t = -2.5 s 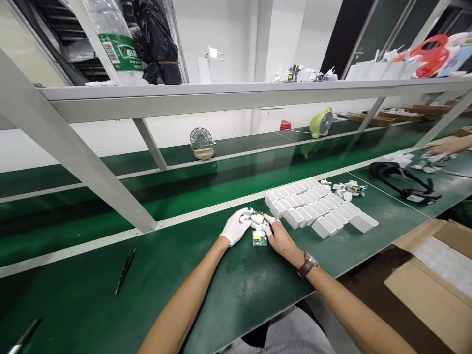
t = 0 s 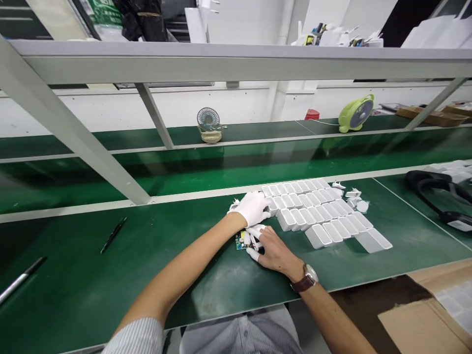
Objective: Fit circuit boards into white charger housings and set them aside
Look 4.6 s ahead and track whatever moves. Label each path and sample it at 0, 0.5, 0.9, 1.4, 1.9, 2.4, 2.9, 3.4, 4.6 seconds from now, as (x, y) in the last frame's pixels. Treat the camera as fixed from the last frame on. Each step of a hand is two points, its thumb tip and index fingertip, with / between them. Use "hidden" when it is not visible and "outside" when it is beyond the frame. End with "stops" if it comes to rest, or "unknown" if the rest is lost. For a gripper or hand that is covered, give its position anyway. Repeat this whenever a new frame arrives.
white charger housing: (270, 206) (207, 209) (194, 216) (194, 216) (194, 216) (194, 216) (194, 216) (194, 216) (199, 219)
circuit board with white plug cap: (244, 241) (241, 242) (220, 227) (224, 235) (226, 237) (227, 236) (223, 233) (223, 240) (227, 230)
left hand: (269, 211)/(268, 209) (216, 212)/(215, 218) (218, 240)/(210, 214) (224, 249)/(216, 232) (224, 250)/(220, 236) (226, 249)/(221, 235) (222, 244)/(217, 233) (210, 230)/(210, 217) (205, 226)/(198, 204)
right hand: (251, 247)/(246, 232) (252, 248)/(244, 231) (234, 235)/(227, 217) (237, 243)/(229, 224) (235, 246)/(228, 224) (235, 248)/(229, 227) (231, 249)/(229, 220) (232, 254)/(231, 227) (237, 238)/(227, 227)

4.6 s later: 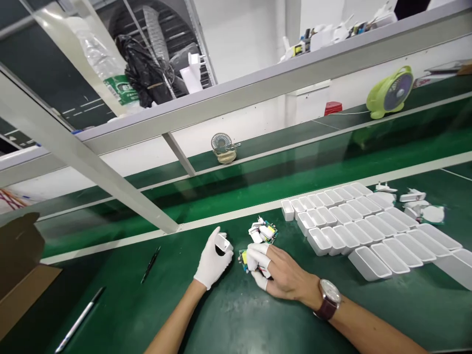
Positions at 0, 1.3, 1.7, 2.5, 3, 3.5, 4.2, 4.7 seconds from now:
white charger housing: (222, 244) (237, 265) (238, 267) (239, 268) (239, 269) (239, 269) (242, 271) (242, 272)
circuit board with white plug cap: (247, 260) (242, 263) (244, 264) (245, 264) (244, 264) (244, 264) (239, 266) (235, 269)
left hand: (229, 251)/(219, 228) (240, 267)/(237, 249) (242, 270)/(239, 251) (245, 272)/(241, 252) (243, 273)/(241, 252) (245, 272)/(242, 252) (243, 281)/(245, 261) (230, 256)/(231, 263)
right hand: (260, 268)/(246, 257) (257, 276)/(246, 258) (258, 275)/(245, 257) (259, 275)/(247, 253) (258, 275)/(245, 253) (258, 277)/(245, 255) (253, 292)/(245, 257) (253, 282)/(238, 272)

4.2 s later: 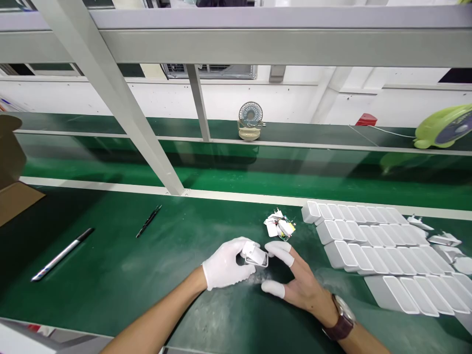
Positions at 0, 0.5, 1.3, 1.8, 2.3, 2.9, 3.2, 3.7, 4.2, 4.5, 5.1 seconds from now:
white charger housing: (255, 258) (266, 259) (235, 270) (252, 257) (272, 283) (262, 273) (271, 262) (272, 231) (239, 166) (278, 165) (278, 165)
white charger housing: (310, 211) (310, 211) (310, 211) (310, 211) (310, 211) (310, 211) (310, 211) (310, 211) (310, 211) (310, 211) (294, 190)
circuit board with white plug cap: (252, 252) (259, 254) (224, 265) (243, 251) (265, 263) (252, 251) (274, 246) (256, 224) (231, 163) (271, 164) (271, 164)
left hand: (254, 267)/(261, 248) (248, 239)/(246, 246) (216, 229)/(230, 223) (234, 236)/(243, 233) (261, 284)/(247, 232) (253, 275)/(252, 242) (251, 266)/(240, 218) (246, 232)/(240, 221) (231, 175)/(223, 174) (276, 193)/(270, 190) (296, 191)/(292, 195)
right hand: (267, 283)/(269, 247) (265, 272)/(255, 259) (254, 270)/(243, 259) (253, 271)/(244, 254) (263, 251)/(254, 253) (263, 251)/(254, 263) (259, 258)/(256, 248) (256, 288)/(248, 272) (245, 285)/(243, 271) (243, 285)/(244, 272) (252, 276)/(257, 271)

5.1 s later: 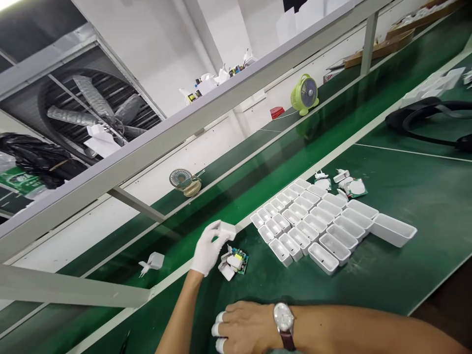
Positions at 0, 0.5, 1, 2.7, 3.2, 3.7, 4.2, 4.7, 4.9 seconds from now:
white charger housing: (227, 231) (198, 290) hidden hidden hidden (192, 300) (197, 298) (209, 291) (213, 290)
circuit board with white plug cap: (229, 264) (232, 257) (236, 266) (161, 100) (164, 118) (168, 122) stops
circuit board with white plug cap: (238, 261) (238, 261) (238, 261) (238, 261) (238, 261) (238, 261) (238, 268) (245, 271) (242, 272)
left hand: (225, 234)/(227, 237) (204, 288)/(202, 298) (213, 306)/(207, 296) unknown
right hand: outside/(231, 344) (222, 297)/(212, 289) (234, 276)/(226, 264) (162, 112)/(153, 88) (160, 117)/(161, 107) (153, 135)/(147, 124) (239, 287)/(231, 268) (252, 286)/(249, 271) (249, 283)/(244, 279)

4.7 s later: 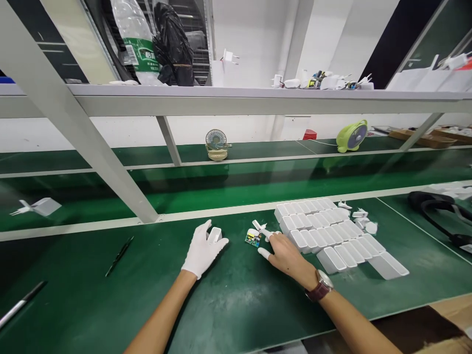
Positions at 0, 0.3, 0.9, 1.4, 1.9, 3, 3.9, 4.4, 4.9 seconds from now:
white charger housing: (215, 236) (218, 238) (214, 247) (220, 240) (226, 246) (230, 251) stops
circuit board with white plug cap: (254, 236) (254, 235) (243, 242) (243, 231) (242, 244) (236, 247) stops
left hand: (224, 237)/(210, 221) (228, 247)/(216, 222) (220, 252)/(219, 230) (222, 250)/(221, 231) (227, 256)/(225, 233) (229, 254)/(232, 233) (229, 253)/(233, 235) (232, 251)/(234, 234) (233, 253)/(235, 234)
right hand: (263, 248)/(262, 237) (264, 244)/(258, 240) (258, 245)/(247, 231) (254, 242)/(244, 224) (252, 252)/(244, 232) (251, 257)/(242, 236) stops

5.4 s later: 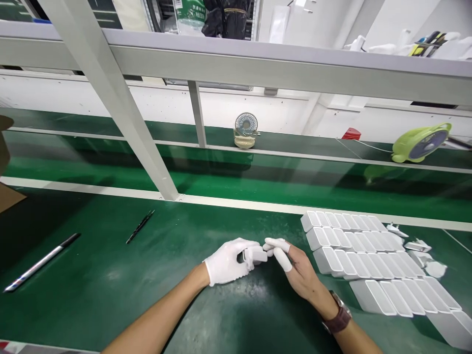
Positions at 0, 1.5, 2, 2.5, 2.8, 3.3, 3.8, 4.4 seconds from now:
white charger housing: (251, 258) (248, 256) (242, 253) (245, 255) stops
circuit board with white plug cap: (257, 254) (250, 244) (243, 243) stops
left hand: (251, 266)/(262, 252) (249, 245)/(251, 231) (234, 232)/(236, 217) (243, 237)/(244, 229) stops
right hand: (275, 254)/(267, 240) (258, 265)/(250, 255) (254, 260)/(246, 250) (252, 263)/(253, 240) (252, 263)/(247, 248) (252, 265)/(249, 247) (254, 263)/(250, 254) (253, 269)/(252, 247)

